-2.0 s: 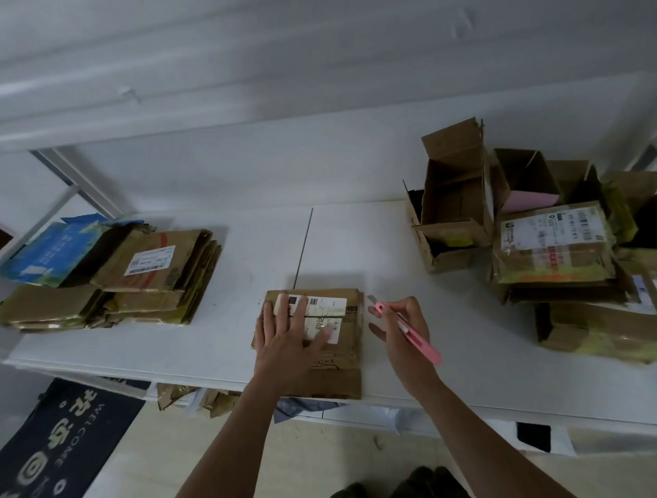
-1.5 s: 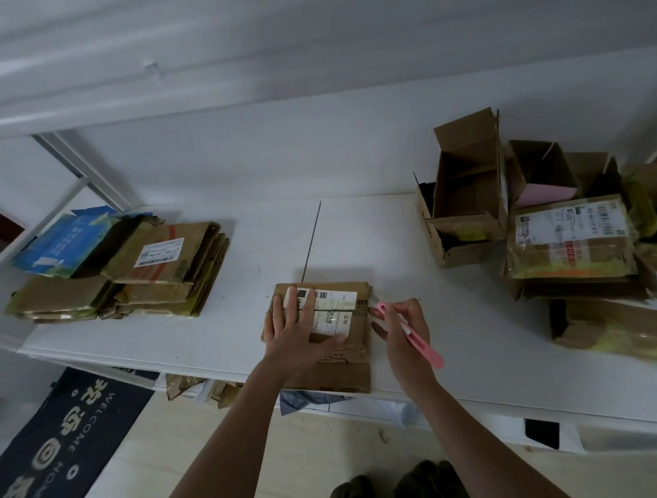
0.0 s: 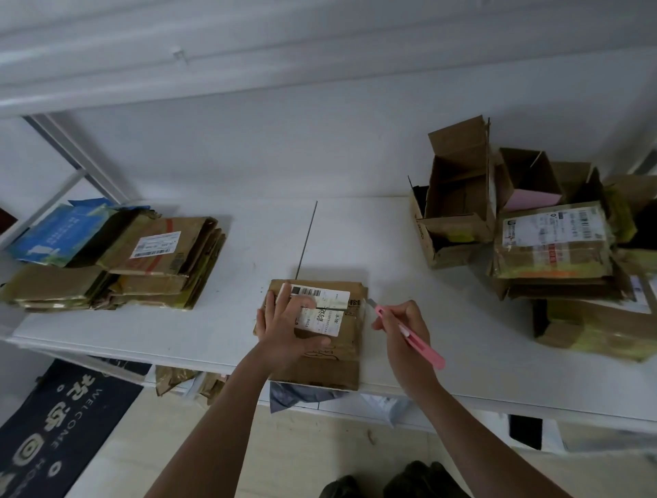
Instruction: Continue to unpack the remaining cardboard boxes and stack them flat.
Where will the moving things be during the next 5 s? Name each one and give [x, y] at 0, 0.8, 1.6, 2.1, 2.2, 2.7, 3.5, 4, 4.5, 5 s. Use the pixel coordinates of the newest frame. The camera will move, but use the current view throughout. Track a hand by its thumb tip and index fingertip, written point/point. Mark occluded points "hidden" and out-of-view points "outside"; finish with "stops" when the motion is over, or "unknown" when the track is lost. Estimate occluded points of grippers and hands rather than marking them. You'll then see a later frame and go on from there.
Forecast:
small cardboard box with white shipping label: [318, 331] [321, 330] [313, 328] [279, 340] [276, 342] [286, 335] [289, 341] [293, 306] [279, 293] [284, 320]
pink utility knife: [411, 337] [409, 355] [426, 354] [425, 325] stops
left hand: [328, 339]/[317, 307] [327, 336]/[320, 307] [310, 319]/[244, 305] [268, 323]/[255, 318] [268, 323]/[249, 318] [264, 325]/[242, 315] [279, 311]/[249, 301] [248, 328]/[239, 296] [267, 317]/[226, 300] [221, 368]/[224, 353]
right hand: [382, 312]/[382, 318] [375, 324]/[376, 334] [415, 308]/[402, 283] [290, 327]/[297, 310] [283, 328]/[300, 312] [323, 283]/[328, 304] [322, 330]/[324, 321] [311, 292]/[348, 263] [328, 297]/[321, 250] [357, 338]/[307, 322]

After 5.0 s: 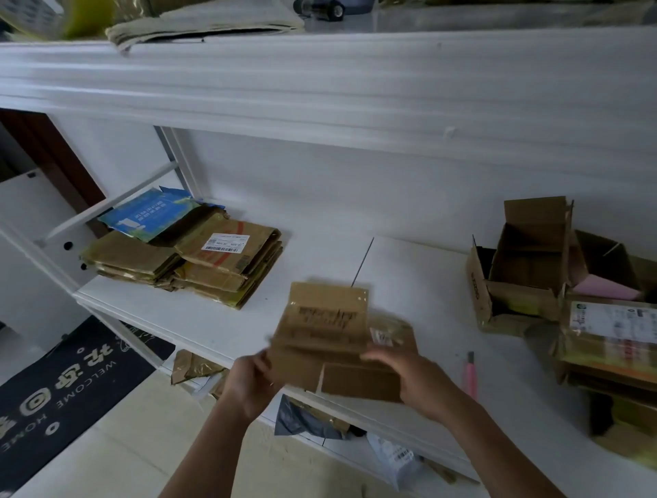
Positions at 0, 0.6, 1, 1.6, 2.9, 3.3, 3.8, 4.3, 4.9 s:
small cardboard box with white shipping label: [341, 344] [345, 363] [346, 364] [329, 316] [163, 232] [167, 238] [169, 210] stops
left hand: [267, 374]/[273, 360] [303, 388]/[301, 346] [289, 394]/[301, 351] [269, 342]/[274, 342] [137, 245]/[128, 230] [144, 254]/[140, 235] [176, 209]/[176, 195] [352, 277]/[356, 246] [423, 310]/[413, 279]
right hand: [402, 381]/[359, 352] [347, 392]/[357, 355] [345, 398]/[365, 341] [343, 347]/[379, 311] [152, 238]/[170, 225] [158, 246]/[175, 233] [202, 236]/[214, 212] [428, 306]/[461, 286] [549, 283]/[543, 286]

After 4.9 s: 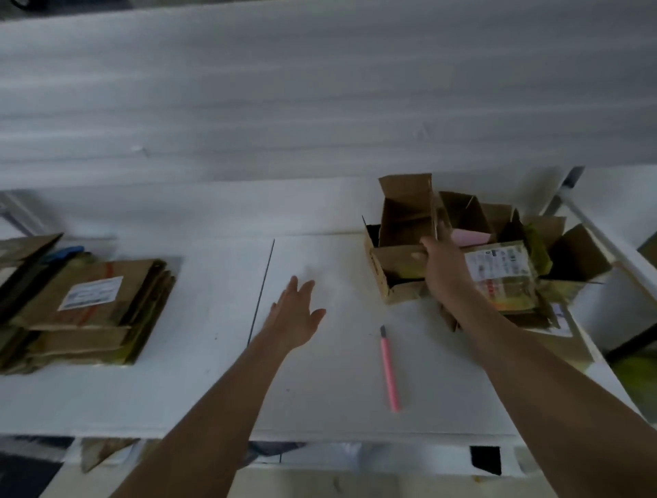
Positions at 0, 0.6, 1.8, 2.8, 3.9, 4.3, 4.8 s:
pink utility knife: [389, 370] [389, 370] [390, 370] [354, 311] [317, 337] [340, 350] [397, 408]
cardboard box with yellow tape: [409, 226] [299, 301] [309, 375] [315, 367] stops
left hand: [323, 307]/[309, 277] [227, 276]/[255, 289] [288, 369]/[262, 334] [299, 371]/[262, 347] [296, 370]/[265, 348] [297, 369]/[265, 347] [298, 368]/[259, 338]
right hand: [422, 249]/[419, 252] [366, 270]/[365, 271] [390, 346]/[379, 326] [320, 313]/[330, 316] [285, 334]/[290, 336] [308, 355]/[313, 362] [357, 395]/[360, 402]

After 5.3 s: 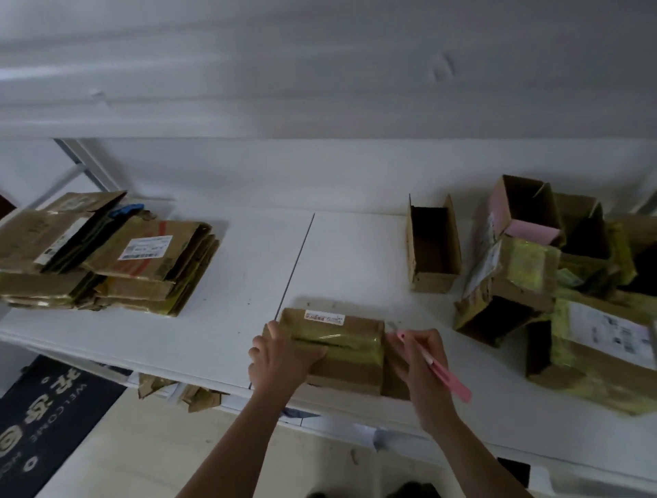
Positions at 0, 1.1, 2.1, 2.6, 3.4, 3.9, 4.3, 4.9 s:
pink utility knife: [435, 368] [418, 362] [429, 391] [438, 389] [436, 388] [396, 389] [400, 348] [395, 354]
cardboard box with yellow tape: [331, 349] [324, 346] [327, 348] [325, 348] [331, 342] [312, 355] [307, 338] [307, 339]
left hand: [322, 347]/[275, 324] [350, 369]/[319, 317] [344, 369]/[322, 318] [344, 369]/[322, 318] [328, 341]/[299, 308] [296, 335]/[274, 310] [321, 354]/[295, 341] [329, 358]/[313, 318]
right hand: [403, 338]/[401, 341] [385, 344]/[387, 351] [394, 370]/[396, 380] [402, 366]/[405, 376] [405, 361]/[407, 365] [376, 359]/[379, 366] [379, 326]/[381, 327] [371, 332]/[372, 338]

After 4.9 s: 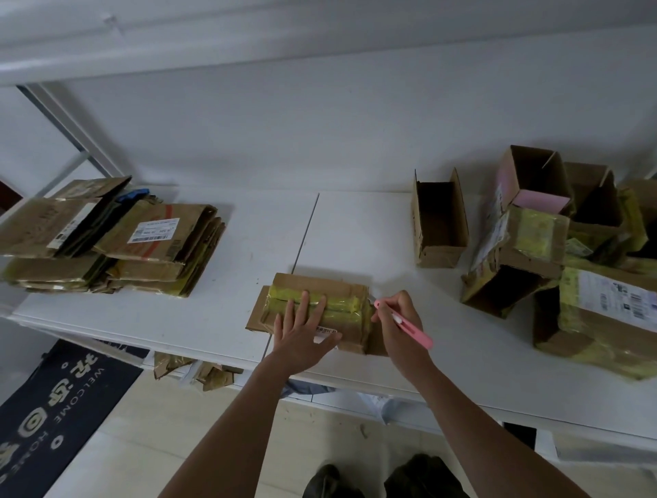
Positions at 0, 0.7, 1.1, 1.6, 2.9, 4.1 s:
pink utility knife: [403, 323] [414, 365] [405, 359] [423, 334] [407, 318] [407, 318]
cardboard box with yellow tape: [316, 313] [319, 314] [320, 315] [320, 316] [291, 328] [307, 323]
left hand: [338, 331]/[321, 294] [338, 334]/[322, 295] [338, 333]/[321, 295] [337, 333]/[323, 294] [288, 334]/[267, 330] [305, 307]/[269, 313]
right hand: [379, 303]/[381, 309] [379, 340]/[386, 354] [374, 330]/[379, 344] [412, 319]/[412, 307] [297, 298]/[310, 307] [330, 322]/[333, 308]

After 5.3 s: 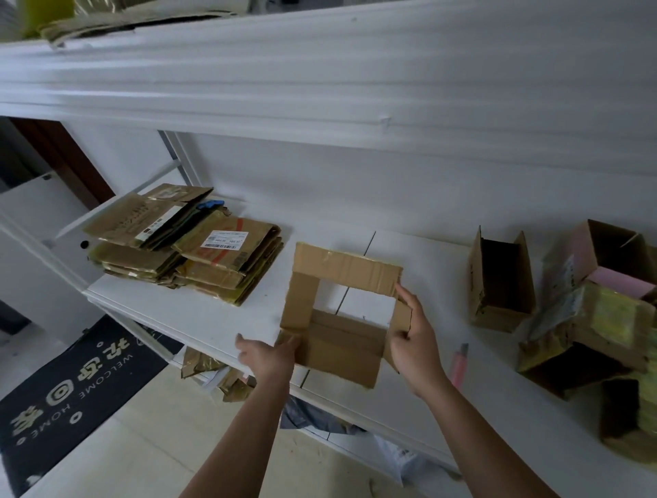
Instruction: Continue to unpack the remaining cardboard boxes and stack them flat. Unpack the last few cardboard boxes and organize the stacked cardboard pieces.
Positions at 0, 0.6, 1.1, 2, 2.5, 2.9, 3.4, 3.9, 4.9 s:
cardboard box with yellow tape: [341, 313] [344, 318] [333, 362] [331, 354] [228, 245] [141, 219] [121, 218] [136, 225] [160, 205]
left hand: [299, 336]/[249, 334] [285, 328]/[287, 312] [270, 369]/[266, 361] [288, 341]/[291, 335] [223, 303]/[233, 299] [131, 268]/[129, 267] [119, 242]/[113, 230] [141, 254]/[142, 236] [351, 276]/[366, 252]
right hand: [397, 338]/[395, 284] [410, 338]/[380, 288] [369, 369]/[362, 368] [347, 376]/[364, 341] [251, 300]/[273, 255] [182, 259]/[200, 223] [150, 243]/[167, 233] [158, 259]/[168, 232] [407, 306]/[431, 276]

